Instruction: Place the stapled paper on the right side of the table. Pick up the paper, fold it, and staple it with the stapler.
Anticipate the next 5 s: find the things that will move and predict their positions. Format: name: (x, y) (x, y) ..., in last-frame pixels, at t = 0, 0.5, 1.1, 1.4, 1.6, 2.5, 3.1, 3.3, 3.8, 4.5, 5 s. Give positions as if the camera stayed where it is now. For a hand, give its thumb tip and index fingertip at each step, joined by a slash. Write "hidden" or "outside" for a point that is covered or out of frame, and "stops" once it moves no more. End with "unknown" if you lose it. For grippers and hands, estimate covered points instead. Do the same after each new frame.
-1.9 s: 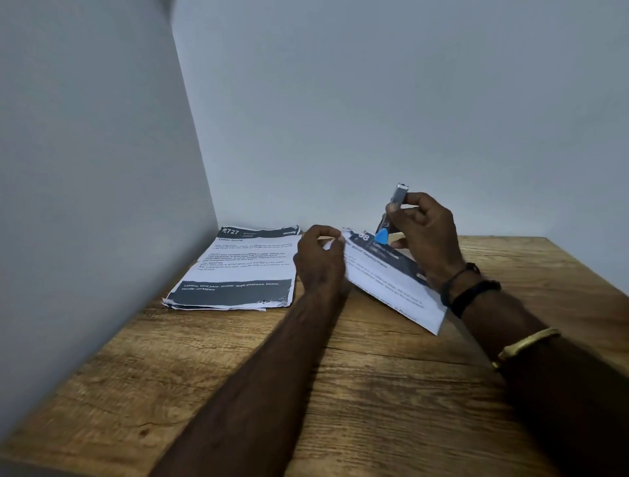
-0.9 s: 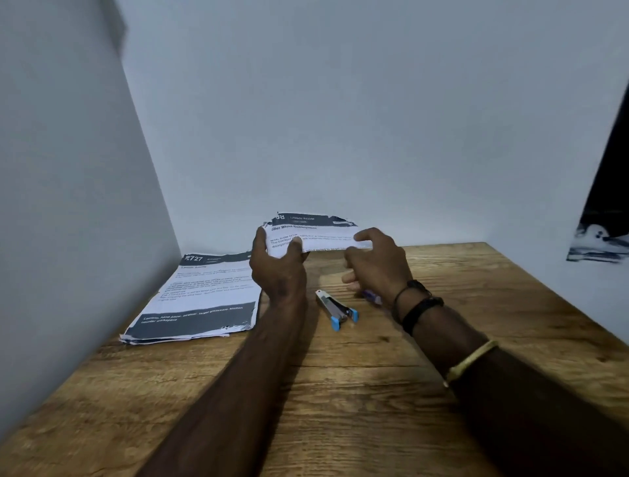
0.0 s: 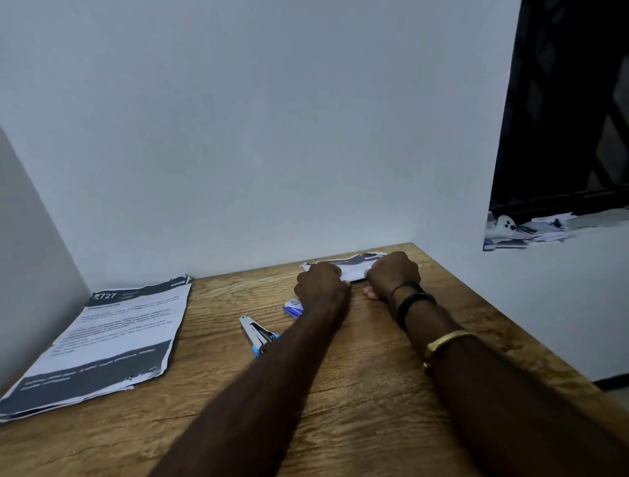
printed paper numbered 727: (113, 339) (113, 339) (113, 339) (113, 339) (113, 339) (105, 338) (113, 303) (132, 291) (233, 278) (268, 304) (276, 315)
left hand: (346, 279)/(339, 271) (338, 280)/(336, 268) (231, 266)/(233, 263) (153, 309)/(161, 290) (131, 328)/(140, 299) (126, 328)/(131, 301) (110, 300)/(111, 277) (131, 287)/(131, 270) (203, 278)/(199, 266) (201, 290)/(206, 282) (258, 269)/(258, 261)
right hand: (373, 271)/(371, 273) (367, 268)/(371, 263) (246, 267)/(243, 271) (186, 304)/(193, 303) (173, 315)/(190, 303) (169, 305)/(176, 302) (181, 286)/(174, 283) (200, 277)/(195, 273) (284, 263)/(281, 260) (296, 268)/(294, 271) (287, 266)/(281, 265)

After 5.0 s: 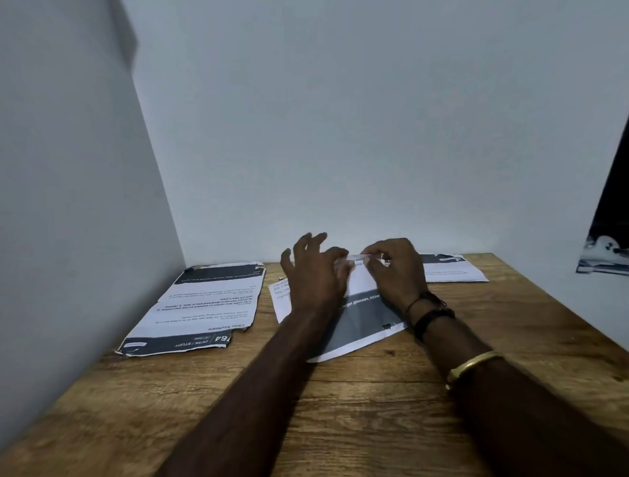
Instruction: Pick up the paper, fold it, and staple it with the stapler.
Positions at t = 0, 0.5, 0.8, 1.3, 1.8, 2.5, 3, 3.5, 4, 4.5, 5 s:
printed paper numbered 727: (352, 305) (353, 279) (356, 249) (341, 258) (339, 272) (332, 290) (345, 297) (347, 301) (348, 302) (351, 301) (301, 259)
silver and blue stapler: (340, 321) (340, 321) (340, 321) (340, 321) (338, 323) (339, 263) (326, 239) (320, 241) (324, 245) (334, 235) (339, 306)
left hand: (345, 258)/(343, 251) (323, 244)/(321, 245) (305, 238)/(306, 237) (312, 275)/(312, 266) (307, 286)/(301, 270) (309, 282)/(306, 262) (307, 275)/(313, 264) (308, 273)/(320, 270) (311, 278)/(325, 275) (313, 271)/(320, 262) (300, 269)/(267, 248)
right hand: (371, 260)/(364, 257) (392, 229)/(385, 226) (414, 218)/(409, 212) (394, 245)/(385, 258) (314, 319)/(346, 310) (339, 255)/(336, 264) (320, 246)/(322, 233) (318, 253)/(317, 240) (319, 253)/(320, 244) (325, 242)/(331, 232) (333, 310)/(354, 305)

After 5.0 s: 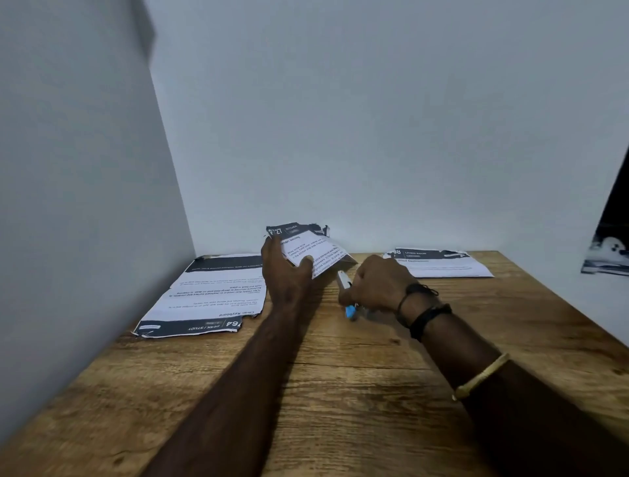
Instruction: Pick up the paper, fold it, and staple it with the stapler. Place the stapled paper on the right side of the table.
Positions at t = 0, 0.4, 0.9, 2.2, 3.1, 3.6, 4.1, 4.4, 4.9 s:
printed paper numbered 727: (310, 250) (307, 247) (348, 238) (428, 260) (445, 264) stops
printed paper numbered 64: (209, 294) (209, 294) (209, 294) (209, 294) (209, 294) (209, 294) (216, 292) (260, 275) (335, 273)
silver and blue stapler: (347, 295) (351, 309) stops
left hand: (309, 260)/(277, 239) (310, 257)/(284, 244) (328, 256)/(303, 239) (419, 281)/(406, 274) (292, 248)/(295, 254) (236, 285)/(242, 270) (243, 275)/(247, 260) (263, 261)/(264, 254) (283, 269)/(294, 259)
right hand: (340, 300)/(361, 295) (340, 289)/(360, 290) (382, 252)/(383, 243) (450, 275)/(451, 273) (301, 254)/(296, 259) (261, 278)/(272, 273) (270, 277)/(264, 257) (309, 267)/(298, 248) (378, 266)/(372, 252)

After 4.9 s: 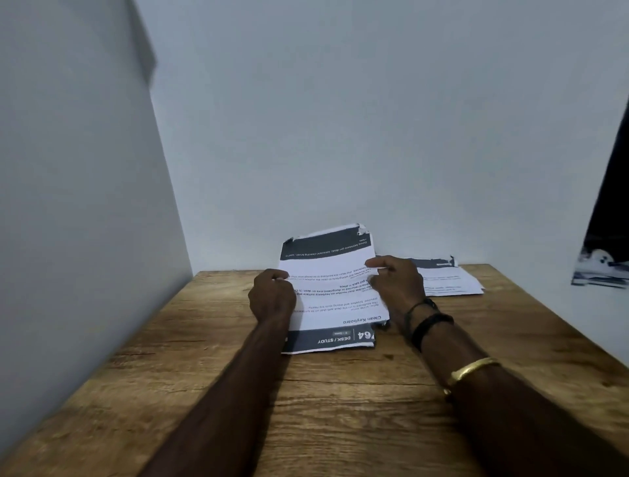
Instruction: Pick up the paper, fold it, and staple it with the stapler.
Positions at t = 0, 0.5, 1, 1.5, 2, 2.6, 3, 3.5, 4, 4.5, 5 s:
printed paper numbered 64: (329, 288) (337, 301) (346, 311) (342, 274) (332, 257) (326, 292) (328, 291) (344, 299) (342, 307) (345, 311) (345, 312)
silver and blue stapler: (346, 320) (346, 320) (346, 320) (346, 320) (346, 320) (348, 325) (354, 327) (325, 255) (311, 249) (317, 249) (320, 245)
left hand: (278, 285)/(288, 275) (283, 285)/(292, 276) (342, 273)/(342, 271) (291, 247)/(289, 242) (288, 263)/(291, 268) (293, 297)/(293, 269) (300, 287)/(295, 275) (300, 282)/(300, 272) (301, 281)/(306, 273) (308, 277)/(306, 274) (306, 275)/(310, 271)
right hand: (371, 281)/(365, 267) (376, 278)/(377, 270) (374, 267)/(371, 268) (384, 236)/(382, 235) (390, 242)/(383, 247) (339, 307)/(355, 309) (340, 326)/(355, 323) (325, 258)/(322, 259) (314, 256)/(310, 247) (319, 256)/(316, 247) (319, 252)/(322, 245)

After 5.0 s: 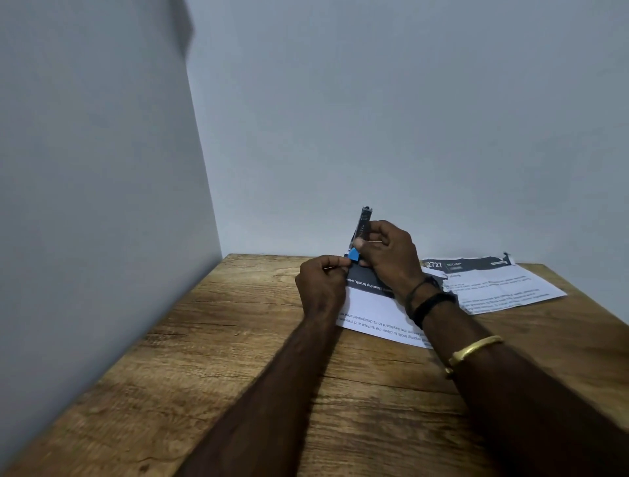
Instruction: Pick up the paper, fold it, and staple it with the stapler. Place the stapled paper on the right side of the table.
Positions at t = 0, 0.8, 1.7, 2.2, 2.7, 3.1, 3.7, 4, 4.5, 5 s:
printed paper numbered 64: (383, 307) (339, 260) (376, 249) (482, 246) (500, 271) (493, 273) (488, 275) stops
silver and blue stapler: (361, 234) (374, 319) (385, 317) (385, 317) (385, 317) (385, 317) (385, 317) (385, 317) (387, 327) (390, 325)
left hand: (343, 265)/(348, 261) (326, 262)/(297, 239) (348, 262)/(322, 240) (463, 287)/(437, 252) (497, 314)/(464, 279) (478, 303)/(465, 290) (433, 273)/(431, 268) (381, 285)/(373, 289) (388, 309)/(382, 301) (391, 306)/(385, 301)
right hand: (358, 241)/(361, 234) (363, 312)/(388, 307) (402, 267)/(406, 258) (497, 277)/(501, 262) (531, 288)/(524, 281) (523, 290)/(527, 288) (485, 288)/(481, 285) (424, 295)/(426, 288) (407, 307)/(409, 302) (397, 310)/(409, 308)

